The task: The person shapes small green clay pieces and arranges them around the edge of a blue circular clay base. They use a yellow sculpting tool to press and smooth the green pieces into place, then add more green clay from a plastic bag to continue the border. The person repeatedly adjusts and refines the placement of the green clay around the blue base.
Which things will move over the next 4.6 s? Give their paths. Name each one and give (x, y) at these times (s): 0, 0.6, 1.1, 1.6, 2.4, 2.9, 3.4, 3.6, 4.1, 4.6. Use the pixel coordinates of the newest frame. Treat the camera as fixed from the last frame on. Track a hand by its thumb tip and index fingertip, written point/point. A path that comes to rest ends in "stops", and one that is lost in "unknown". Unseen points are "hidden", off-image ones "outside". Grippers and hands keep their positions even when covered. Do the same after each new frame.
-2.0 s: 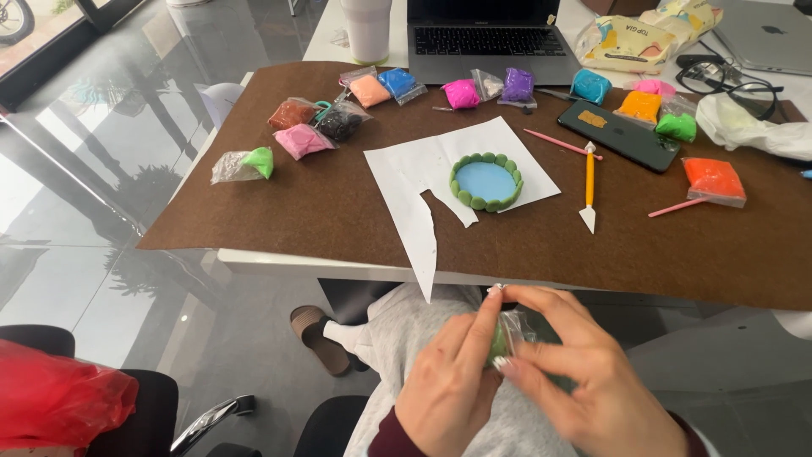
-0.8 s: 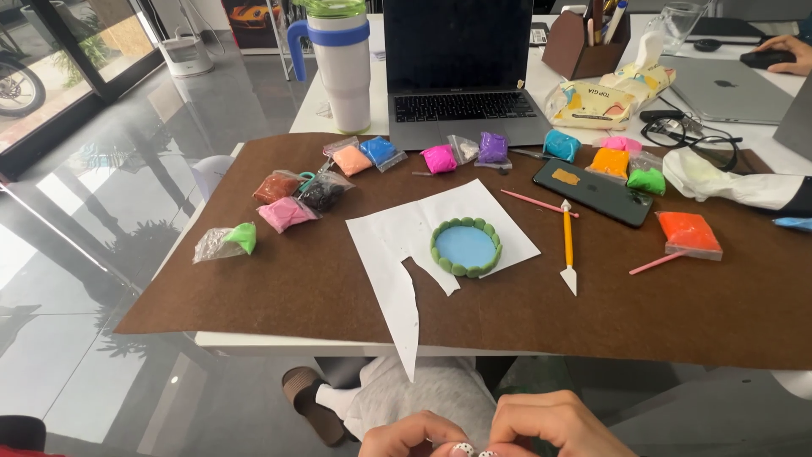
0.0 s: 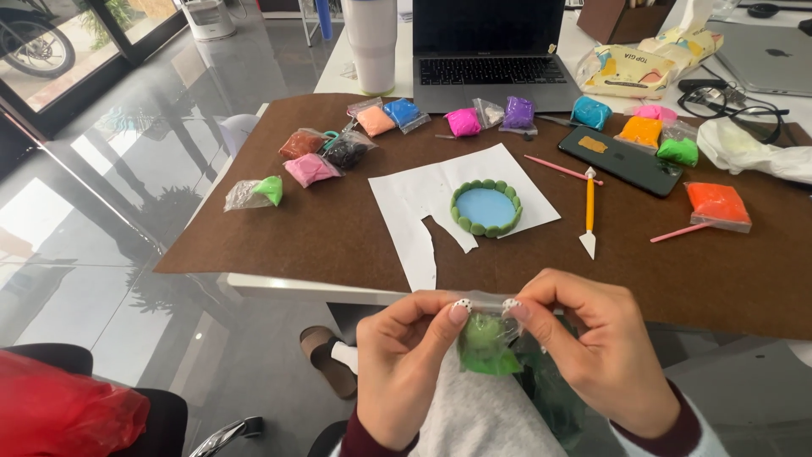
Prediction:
bag of dark green clay: (488, 338) (467, 378) (426, 274) (464, 129) (437, 86) stops
bag of light green clay: (255, 193) (255, 193) (255, 193) (262, 192) (367, 201) (389, 156) (410, 112) (404, 118) stops
left hand: (465, 309)/(476, 310) (473, 347)/(457, 350) (398, 232)/(397, 236) (266, 159)/(256, 180) (330, 160)/(328, 168) (378, 112)/(372, 121) (315, 101)/(337, 87) (331, 127)/(335, 109) (394, 152)/(386, 139) (463, 165)/(465, 159)
right hand: (513, 306)/(520, 329) (474, 351)/(498, 362) (431, 234)/(436, 253) (481, 111)/(470, 115) (340, 147)/(349, 156) (366, 99)/(361, 70) (323, 118)/(326, 102) (307, 156)/(325, 90) (337, 194)/(349, 162) (547, 167)/(524, 140)

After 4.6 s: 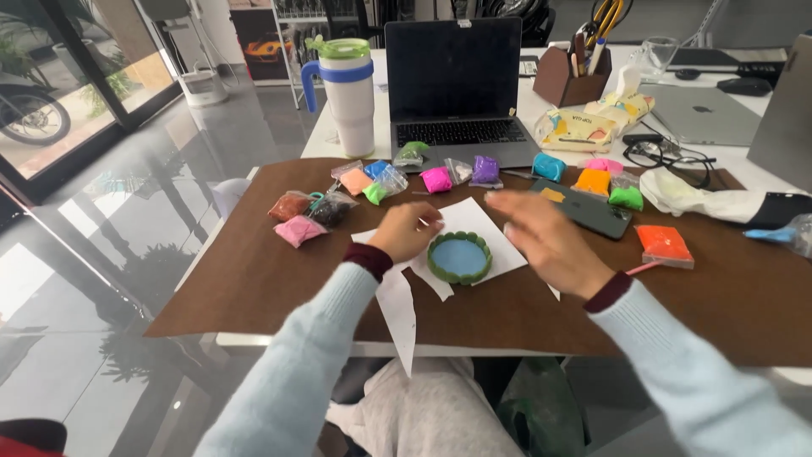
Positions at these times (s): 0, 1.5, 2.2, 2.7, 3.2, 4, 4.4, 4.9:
blue clay base with green border: (459, 256) (454, 254) (447, 243) (457, 162) (456, 170) (455, 201) stops
yellow sculpting tool: (553, 242) (553, 242) (542, 259) (548, 152) (536, 142) (499, 193) stops
left hand: (439, 223)/(440, 218) (442, 233)/(440, 231) (449, 238)/(446, 214) (459, 163)/(455, 143) (463, 176)/(469, 153) (460, 195)/(464, 188) stops
right hand: (509, 227)/(487, 204) (508, 232)/(492, 216) (527, 229)/(551, 247) (534, 152)/(527, 149) (501, 174)/(497, 139) (475, 197)/(473, 184) stops

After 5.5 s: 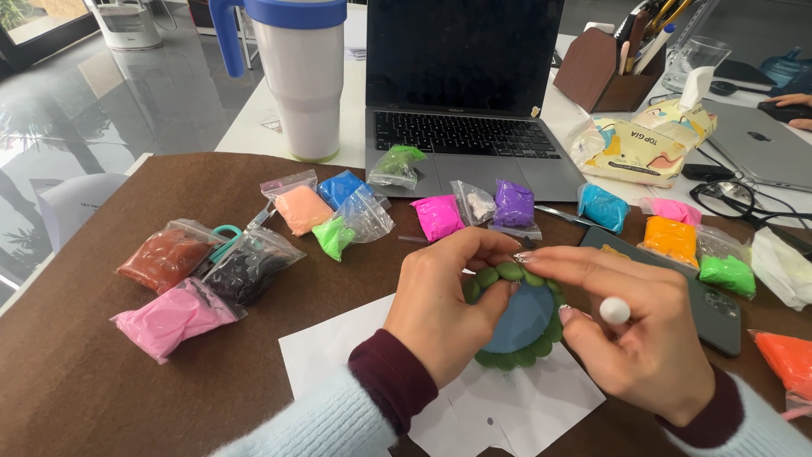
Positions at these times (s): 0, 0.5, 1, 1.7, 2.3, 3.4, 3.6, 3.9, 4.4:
blue clay base with green border: (515, 315) (518, 315) (511, 310) (511, 308) (501, 294) (473, 351) (478, 345) stops
yellow sculpting tool: (615, 315) (627, 305) (603, 283) (615, 277) (627, 272) (612, 262) (635, 262) (706, 180) (595, 256)
left hand: (507, 287)/(517, 253) (510, 288)/(520, 256) (503, 289)/(504, 258) (512, 280)/(503, 241) (501, 269)/(496, 232) (500, 331)/(496, 284) (494, 317)/(496, 262) (506, 370)/(488, 348) (535, 452)/(513, 349)
right hand: (568, 310)/(529, 268) (574, 313)/(527, 267) (526, 290)/(521, 256) (536, 292)/(515, 251) (542, 283)/(524, 240) (588, 270)/(566, 264) (601, 271)/(569, 211) (709, 223)/(620, 176) (541, 280)/(535, 289)

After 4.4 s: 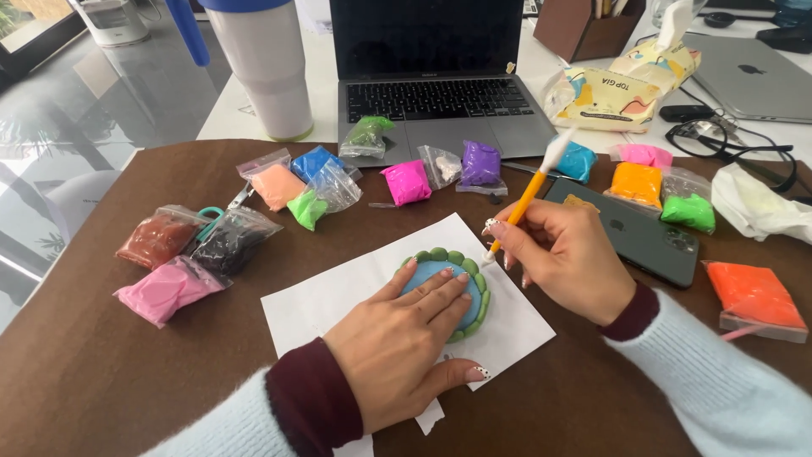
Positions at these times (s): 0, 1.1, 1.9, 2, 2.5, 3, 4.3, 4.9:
blue clay base with green border: (445, 294) (445, 294) (445, 294) (445, 294) (445, 294) (445, 294) (416, 292) (417, 294)
yellow sculpting tool: (525, 201) (542, 209) (552, 235) (551, 238) (555, 238) (545, 206) (447, 302) (455, 295)
left hand: (481, 375)/(469, 293) (478, 375)/(469, 296) (478, 375)/(470, 295) (478, 375)/(470, 295) (489, 372)/(481, 296) (498, 313)/(468, 312) (439, 346)/(431, 333) (439, 346)/(432, 336)
right hand: (492, 230)/(489, 238) (501, 236)/(508, 260) (499, 266)/(511, 282) (499, 265)/(510, 281) (503, 261)/(519, 282) (524, 217)/(537, 253) (465, 326)/(449, 328) (470, 323)/(456, 329)

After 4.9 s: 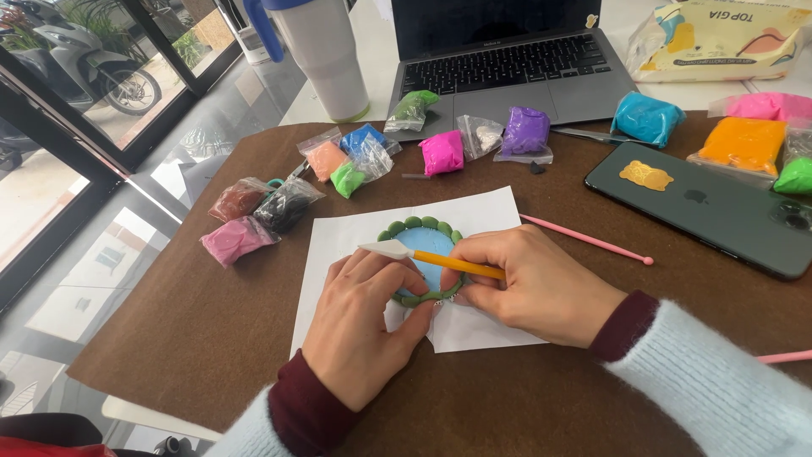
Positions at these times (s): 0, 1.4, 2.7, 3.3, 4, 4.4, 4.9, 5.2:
yellow sculpting tool: (453, 263) (531, 264) (526, 276) (569, 259) (582, 268) (568, 244) (558, 251) (551, 239)
left hand: (430, 311)/(420, 299) (423, 316)/(435, 283) (389, 331)/(430, 276) (414, 310)/(438, 271) (455, 326)/(468, 249) (455, 319)/(465, 260) stops
right hand: (466, 292)/(452, 297) (466, 296)/(477, 300) (477, 307)/(476, 310) (613, 259)/(584, 244) (610, 254)/(611, 252) (608, 235)/(588, 221) (592, 240)/(578, 232) (577, 227)/(565, 218)

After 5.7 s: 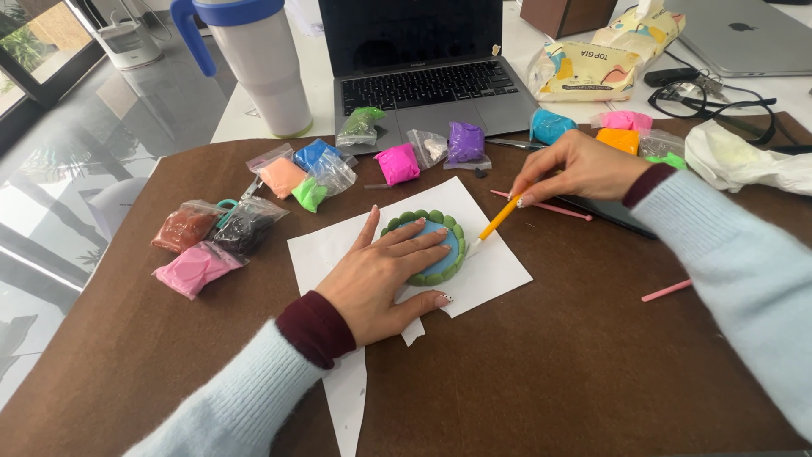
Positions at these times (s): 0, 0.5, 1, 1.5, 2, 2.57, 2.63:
yellow sculpting tool: (502, 215) (512, 235) (506, 263) (505, 283) (498, 291) (473, 311) (464, 320)
left hand: (447, 302)/(451, 249) (421, 293)/(442, 254) (407, 297)/(436, 254) (404, 300)/(437, 256) (379, 291)/(426, 254) (365, 292)/(422, 253) (366, 293)/(421, 254)
right hand: (522, 203)/(510, 198) (537, 225)/(525, 220) (534, 265)/(532, 258) (536, 289)/(532, 285) (530, 301)/(529, 297) (498, 330)/(513, 334) (488, 341)/(501, 345)

